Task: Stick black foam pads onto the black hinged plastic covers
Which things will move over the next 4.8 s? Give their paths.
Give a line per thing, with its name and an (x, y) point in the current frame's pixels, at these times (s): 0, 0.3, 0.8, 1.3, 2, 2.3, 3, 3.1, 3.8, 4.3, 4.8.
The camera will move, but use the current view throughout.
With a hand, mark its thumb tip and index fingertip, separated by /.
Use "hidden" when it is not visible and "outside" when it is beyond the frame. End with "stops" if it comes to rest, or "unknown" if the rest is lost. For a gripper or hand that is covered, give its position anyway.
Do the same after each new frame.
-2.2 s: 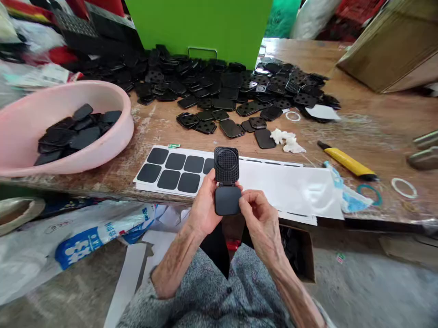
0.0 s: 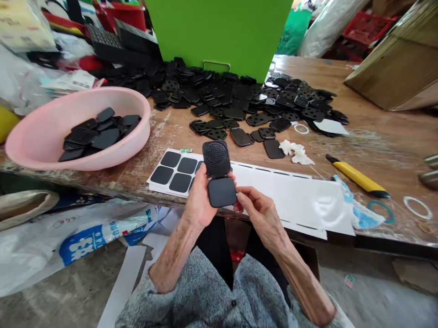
black hinged plastic cover: (219, 174) (94, 110) (100, 143) stops
black foam pad: (222, 192) (104, 129) hidden hidden hidden hidden hidden hidden hidden hidden hidden
black hinged plastic cover: hidden hidden hidden hidden hidden hidden hidden hidden (217, 155) (234, 180) (241, 186)
black foam pad: (197, 186) (197, 186) (197, 186) (197, 186) (194, 186) (196, 186) (254, 183) (253, 186) (273, 181) (270, 202) (248, 207)
left hand: (202, 161)/(224, 164) (86, 105)/(97, 96) (184, 178)/(191, 171) (183, 179)/(190, 170) (185, 178)/(190, 170) (186, 178)/(190, 170) (194, 152)/(197, 148) (201, 135)/(203, 130) (210, 156)/(226, 157) (223, 170)/(243, 175) (230, 174)/(250, 179)
right hand: (238, 194)/(233, 192) (237, 197)/(231, 197) (212, 186)/(202, 182) (204, 186)/(196, 184) (201, 182)/(194, 179) (201, 181)/(195, 179) (263, 180)/(265, 176) (265, 183)/(265, 179) (288, 186)/(283, 185) (286, 204)/(282, 205) (266, 205)/(264, 215)

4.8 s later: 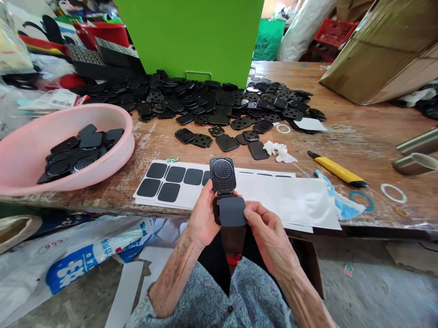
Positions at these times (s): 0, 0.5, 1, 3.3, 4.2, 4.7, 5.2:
black hinged plastic cover: (223, 138) (223, 138) (223, 138) (223, 138) (223, 138) (223, 138) (215, 123)
black foam pad: (168, 192) (168, 192) (168, 192) (171, 195) (201, 212) (235, 217) (255, 204)
left hand: (213, 180)/(233, 183) (213, 183)/(232, 188) (213, 184)/(232, 187) (178, 178)/(179, 173) (182, 156)/(185, 151) (218, 146)/(217, 138) (218, 123)/(224, 123)
right hand: (247, 209)/(247, 218) (242, 209)/(243, 218) (241, 210)/(243, 219) (176, 191)/(170, 186) (213, 211)/(205, 210) (251, 210)/(248, 218) (273, 210)/(263, 202)

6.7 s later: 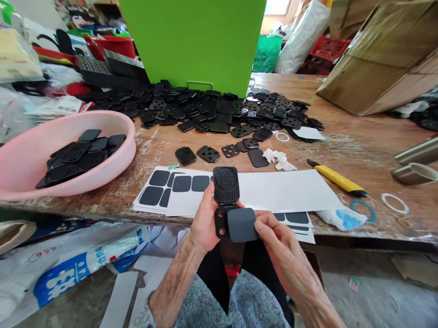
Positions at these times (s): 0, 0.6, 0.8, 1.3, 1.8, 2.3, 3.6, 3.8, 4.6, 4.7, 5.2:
black hinged plastic cover: (227, 202) (231, 204) (231, 206) (231, 206) (230, 205) (229, 204) (65, 147) (75, 151) stops
black foam pad: (242, 225) (234, 225) (233, 226) (233, 227) (232, 226) (231, 225) (84, 157) (58, 157) stops
black foam pad: (181, 183) (181, 183) (181, 183) (181, 183) (181, 183) (181, 183) (181, 183) (181, 183) (196, 184) (194, 185) (202, 183)
white pad backing sheet: (252, 190) (252, 190) (252, 190) (252, 190) (252, 190) (252, 190) (252, 190) (252, 190) (255, 196) (256, 196) (259, 195)
left hand: (216, 183)/(241, 193) (216, 186)/(240, 199) (216, 186)/(240, 198) (214, 187)/(237, 199) (214, 188)/(237, 201) (214, 187)/(237, 201) (55, 132)/(63, 135) unknown
right hand: (259, 220)/(254, 232) (246, 222)/(247, 236) (246, 223)/(247, 236) (245, 223)/(245, 236) (243, 223)/(242, 234) (242, 224)/(242, 233) (219, 186)/(217, 177) (215, 180)/(216, 177) (189, 191)/(185, 188) (191, 191)/(187, 189) (208, 178)/(203, 185)

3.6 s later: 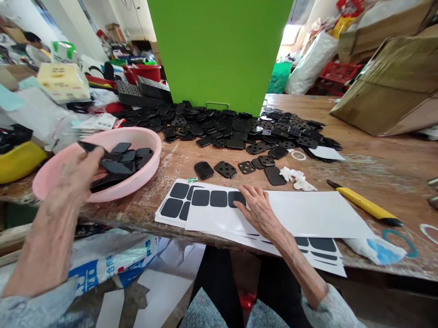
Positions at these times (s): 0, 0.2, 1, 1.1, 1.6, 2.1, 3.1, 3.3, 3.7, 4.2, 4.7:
black foam pad: (116, 168) (97, 168) stops
black hinged plastic cover: (252, 166) (252, 166) (252, 166) (252, 166) (252, 166) (252, 166) (245, 168) (240, 206) (228, 197) (226, 199) (238, 213)
black foam pad: (201, 198) (201, 198) (214, 200) (213, 201) (221, 198) (233, 202) (286, 199) (295, 202) (304, 207) (288, 221) (273, 245)
white pad backing sheet: (277, 211) (277, 211) (279, 218) (280, 218) (281, 216) (263, 203) stops
right hand: (238, 203)/(236, 193) (234, 197)/(234, 193) (212, 207)/(208, 204) (213, 207)/(210, 204) (231, 195)/(226, 202) (246, 210)/(239, 203) (308, 202)/(303, 207) (317, 203)/(312, 207) (324, 209)/(321, 211) (303, 228)/(303, 217) (295, 250)/(294, 247)

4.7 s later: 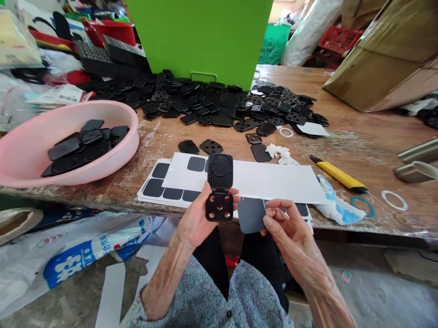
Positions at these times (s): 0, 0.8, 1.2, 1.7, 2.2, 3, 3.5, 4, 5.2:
black hinged plastic cover: (220, 188) (226, 196) (230, 198) (229, 198) (229, 198) (226, 196) (146, 174) (54, 150) hidden
black foam pad: (252, 215) (238, 220) (231, 217) (230, 217) (230, 216) (227, 214) hidden hidden hidden
black foam pad: (196, 164) (196, 164) (196, 164) (196, 164) (196, 164) (196, 164) (196, 164) (196, 164) (214, 177)
white pad backing sheet: (245, 179) (245, 179) (245, 179) (245, 179) (245, 179) (245, 179) (245, 179) (245, 179) (257, 187)
left hand: (209, 183)/(231, 189) (216, 185)/(237, 192) stops
right hand: (268, 216)/(269, 214) (253, 216)/(251, 226) (247, 214)/(244, 223) (245, 214)/(243, 223) (243, 215)/(244, 224) (240, 216)/(237, 219) (230, 177)/(226, 171) (228, 163)/(225, 163) (211, 177)/(210, 181)

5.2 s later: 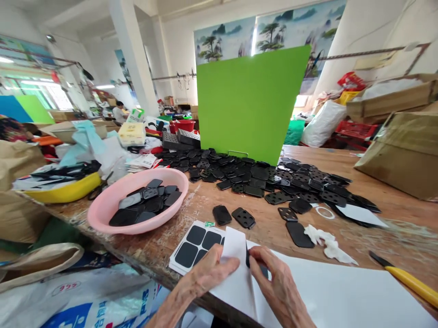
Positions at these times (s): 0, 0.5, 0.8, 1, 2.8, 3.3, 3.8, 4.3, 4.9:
black hinged plastic cover: (295, 227) (295, 227) (295, 227) (295, 227) (291, 306) (245, 277) (254, 291) (258, 295) (263, 302)
black foam pad: (252, 259) (260, 263) (275, 254) (262, 267) (315, 247) (309, 282) outside outside outside
white pad backing sheet: (308, 292) (317, 296) (298, 286) stops
left hand: (238, 259)/(233, 260) (236, 257)/(232, 260) (236, 239)/(228, 240) (264, 258)/(257, 257) (276, 253)/(280, 268) (239, 254)/(250, 254) (241, 258)/(267, 269) (244, 260)/(270, 284) (244, 265)/(272, 290)
right hand: (250, 259)/(247, 262) (265, 259)/(262, 267) (290, 271)/(282, 269) (278, 283)/(268, 273) (318, 278)/(317, 251) (319, 315)/(320, 296) outside/(331, 325) outside outside

